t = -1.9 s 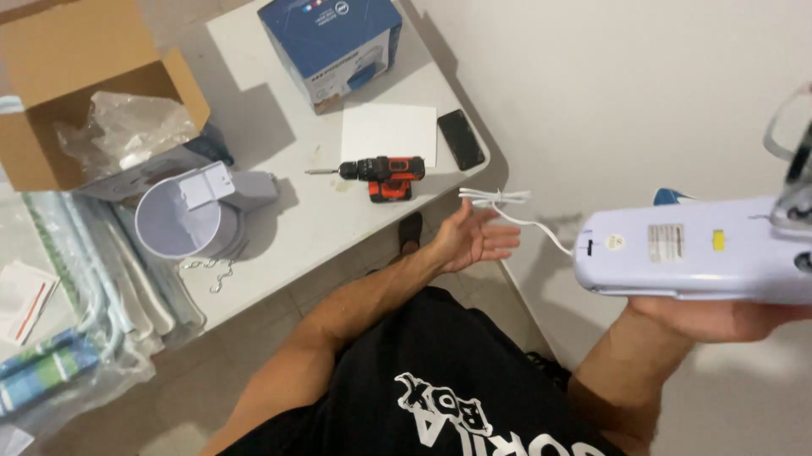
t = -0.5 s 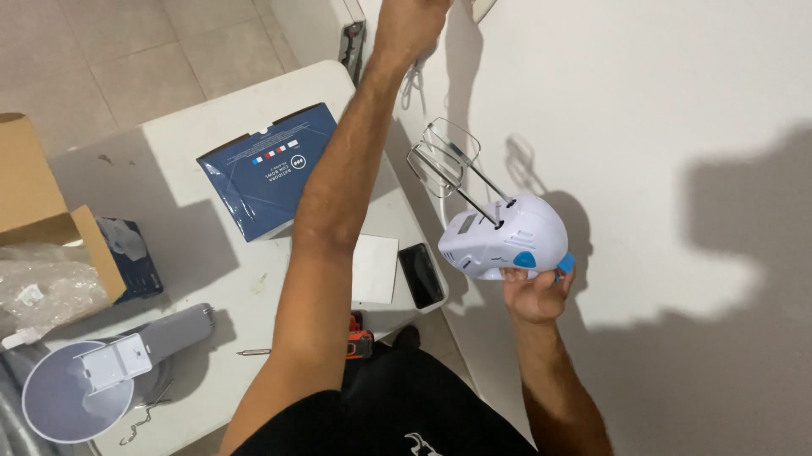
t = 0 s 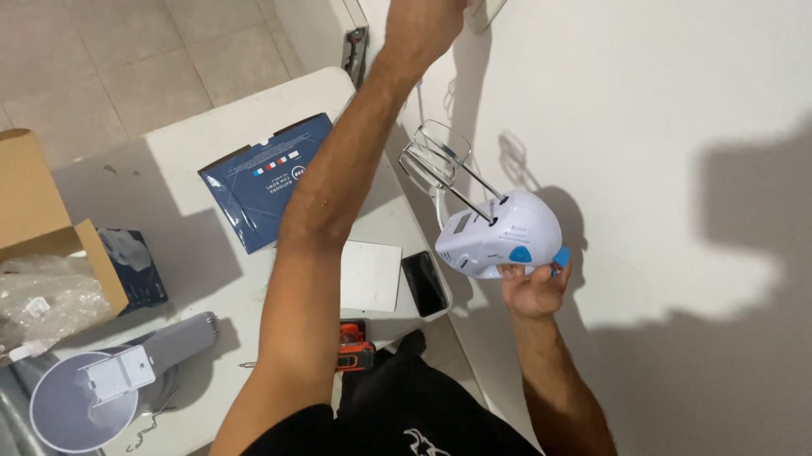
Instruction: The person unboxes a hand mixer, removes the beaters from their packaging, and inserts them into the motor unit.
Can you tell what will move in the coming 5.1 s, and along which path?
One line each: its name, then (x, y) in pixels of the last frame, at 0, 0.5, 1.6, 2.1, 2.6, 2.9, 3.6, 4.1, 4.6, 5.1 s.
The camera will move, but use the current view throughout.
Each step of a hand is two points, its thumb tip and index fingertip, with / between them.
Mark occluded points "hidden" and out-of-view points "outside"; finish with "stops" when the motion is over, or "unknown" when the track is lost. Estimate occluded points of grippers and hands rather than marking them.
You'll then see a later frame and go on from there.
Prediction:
white and blue hand mixer: (505, 236) (480, 202) (414, 224) (406, 203) (420, 188) (420, 184) (427, 206) (430, 224) stops
white mixer stand with bowl: (108, 388) (108, 388) (108, 388) (108, 388) (108, 388) (108, 388) (108, 388) (131, 375) (204, 323) (218, 328)
right hand: (547, 268)/(527, 265) (536, 239)/(507, 216) (462, 214)/(451, 214) (468, 189)/(453, 211) (477, 156)/(452, 180) (474, 166)/(422, 136) (472, 193)/(423, 158) (480, 241)/(433, 180) (475, 236)/(444, 207) (477, 237)/(433, 193)

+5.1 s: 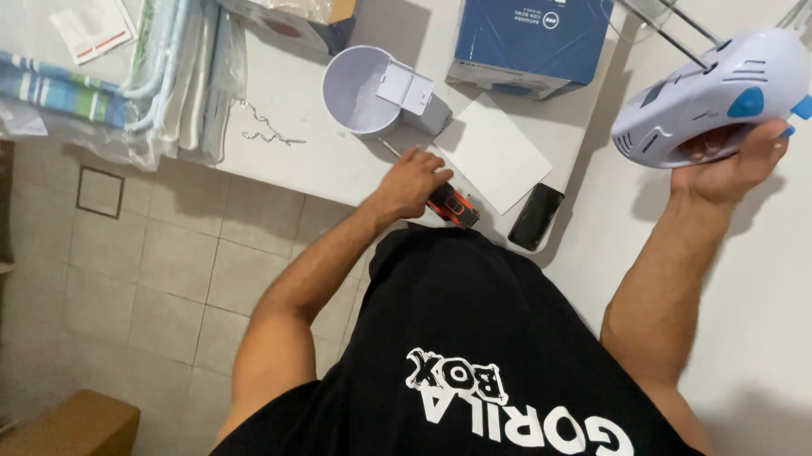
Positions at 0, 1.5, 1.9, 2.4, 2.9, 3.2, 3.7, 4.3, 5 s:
white and blue hand mixer: (713, 101) (686, 79) (680, 84) (674, 91) (680, 93) (696, 97) (680, 100) (634, 95) (680, 93)
white mixer stand with bowl: (381, 92) (381, 92) (381, 92) (381, 92) (390, 100) (404, 116) stops
orange and black cordless drill: (448, 203) outside outside outside stops
small clear plastic bag: (372, 98) (372, 98) (372, 98) (372, 98) (372, 98) (391, 121) (316, 92) (286, 139) (286, 139)
left hand: (419, 192)/(445, 176) outside outside (369, 68)/(371, 62) (372, 92)/(373, 62) (395, 139)/(390, 110) (280, 83)/(282, 88) (422, 143)/(421, 85) (424, 142)/(428, 93)
right hand: (776, 127)/(734, 79) (763, 109)/(698, 104) (757, 107)/(696, 108) (773, 103)/(704, 118) (764, 107)/(703, 133) (782, 120)/(711, 139) (759, 115)/(709, 132) (701, 90)/(689, 133) (755, 95)/(728, 136)

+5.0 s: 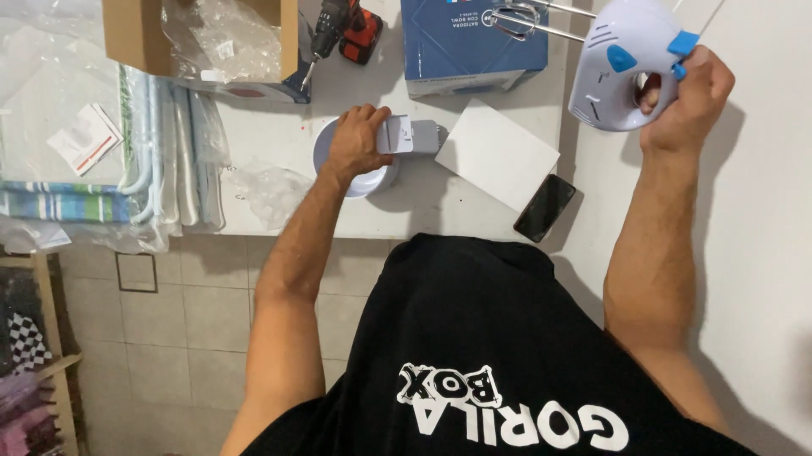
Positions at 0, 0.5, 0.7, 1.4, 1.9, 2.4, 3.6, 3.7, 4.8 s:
white and blue hand mixer: (624, 63) (630, 64) (630, 64) (629, 75) (630, 82) (629, 83) (628, 74) (628, 75) (687, 32)
white mixer stand with bowl: (370, 149) (370, 154) (370, 154) (372, 153) (381, 134) (376, 128) (351, 133) (353, 139) outside
left hand: (396, 165)/(387, 117) (402, 195)/(396, 202) (370, 216)/(370, 210) (337, 193)/(347, 191) (392, 181)/(394, 184) (429, 123)/(403, 134) (397, 158)/(386, 148) (400, 162)/(387, 153) (506, 40)/(477, 24)
right hand: (698, 50)/(687, 93) (704, 47)/(687, 88) (704, 45)/(685, 83) (701, 58)/(685, 94) (697, 60)/(685, 97) (696, 68)/(683, 106) (693, 51)/(681, 91) (694, 50)/(681, 88) (787, 17)/(755, 69)

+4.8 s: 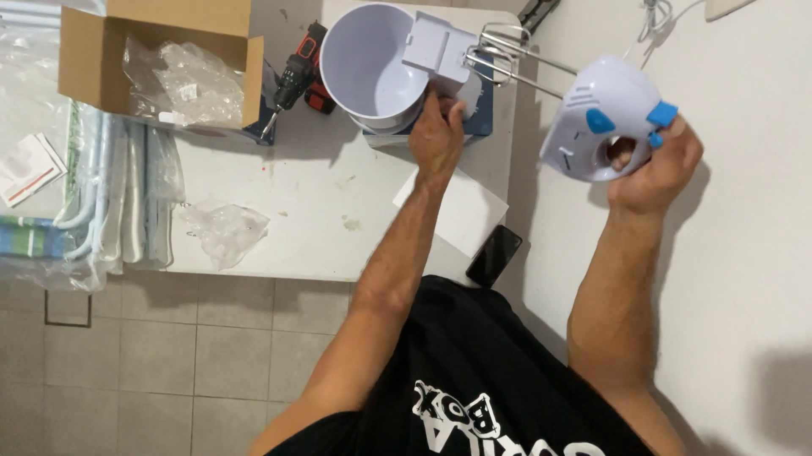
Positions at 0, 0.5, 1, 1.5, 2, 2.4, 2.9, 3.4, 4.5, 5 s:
white and blue hand mixer: (601, 120) (517, 67) (433, 14) (432, 35) (426, 28) (420, 25) (433, 29) (433, 31) (437, 31) (411, 0)
white mixer stand with bowl: (396, 66) (400, 83) (400, 83) (401, 89) (404, 87) (401, 85) (402, 84) (398, 84) (399, 82) (402, 74)
left hand: (458, 106)/(433, 89) (417, 72)/(389, 40) (416, 47)/outside (383, 59)/(397, 11) (378, 54)/(397, 4) (375, 53)/(396, 1) (387, 54)/outside (388, 52)/outside (389, 56)/outside (366, 35)/outside

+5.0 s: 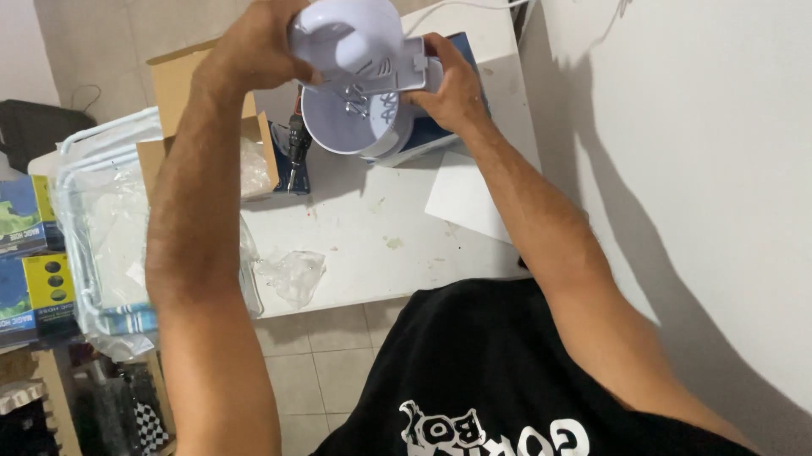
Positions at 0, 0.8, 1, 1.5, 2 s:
white and blue hand mixer: (346, 41) (332, 23) (322, 22) (342, 28) (352, 46)
left hand: (318, 88)/(318, 29) (296, 28)/(302, 11) (283, 19)/outside (312, 59)/(308, 1) (326, 70)/(331, 4)

